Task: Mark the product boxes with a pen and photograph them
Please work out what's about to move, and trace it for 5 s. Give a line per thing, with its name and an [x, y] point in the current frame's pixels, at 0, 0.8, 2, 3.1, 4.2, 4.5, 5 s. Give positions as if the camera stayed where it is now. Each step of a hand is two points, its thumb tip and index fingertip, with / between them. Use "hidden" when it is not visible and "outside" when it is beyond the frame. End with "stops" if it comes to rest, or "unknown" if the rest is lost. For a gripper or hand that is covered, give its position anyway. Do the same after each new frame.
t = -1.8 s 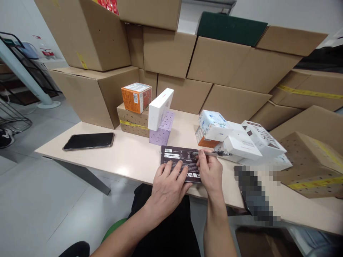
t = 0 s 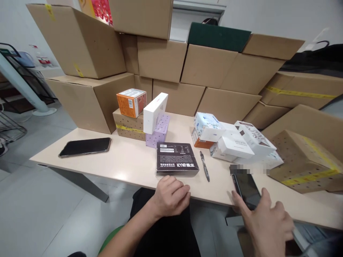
dark brown product box: [177, 158] [177, 158] [177, 158] [177, 158] [177, 158] [178, 158] [182, 145]
black rugged handheld phone: [248, 189] [223, 182] [183, 171] [184, 170] [236, 183] [237, 183] [239, 186]
left hand: [187, 191]/[189, 188] [185, 190]/[188, 188] [173, 177]/[169, 160] [174, 177]/[169, 159] [164, 177]/[166, 165] [164, 173]/[166, 163] [176, 150]/[170, 145]
right hand: [237, 189]/[264, 190] [215, 192]/[237, 181] [175, 182]/[194, 170] [175, 182]/[195, 169] [228, 187]/[246, 183] [221, 188]/[229, 183] [188, 162]/[189, 149]

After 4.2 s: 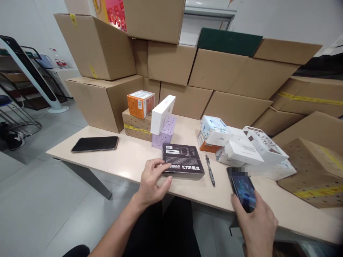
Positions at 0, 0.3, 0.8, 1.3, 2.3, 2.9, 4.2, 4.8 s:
dark brown product box: [183, 160] [184, 160] [188, 147] [180, 131] stops
blue and white tissue pack: [215, 130] [215, 130] [215, 130] [215, 130] [183, 170] [184, 163] [190, 160] [190, 160]
left hand: [169, 178]/[171, 166] [169, 174]/[171, 164] [182, 151]/[176, 146] [184, 161]/[185, 151] [162, 154]/[168, 152] [167, 157]/[167, 153] [170, 158]/[169, 152] [171, 165]/[174, 156]
right hand: [235, 193]/[254, 191] [227, 193]/[235, 189] [194, 164]/[195, 151] [195, 143]/[198, 134] [199, 180]/[203, 164] [197, 176]/[204, 162] [203, 167]/[204, 162] [204, 173]/[205, 162]

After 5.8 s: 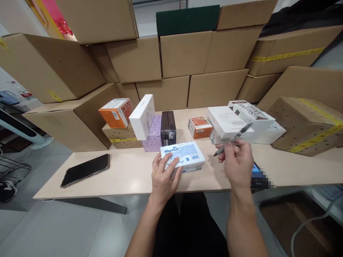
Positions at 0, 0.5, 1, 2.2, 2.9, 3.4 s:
black pen: [234, 139] [207, 136] [201, 142] [207, 145] [207, 148] [214, 152]
black rugged handheld phone: [257, 175] [257, 175] [257, 175] [257, 175] [257, 175] [241, 162]
right hand: [224, 142]/[225, 139] [192, 136]/[188, 138] [186, 143]/[186, 147] [197, 141]/[195, 144] [206, 153]/[211, 155] [236, 169]/[253, 161]

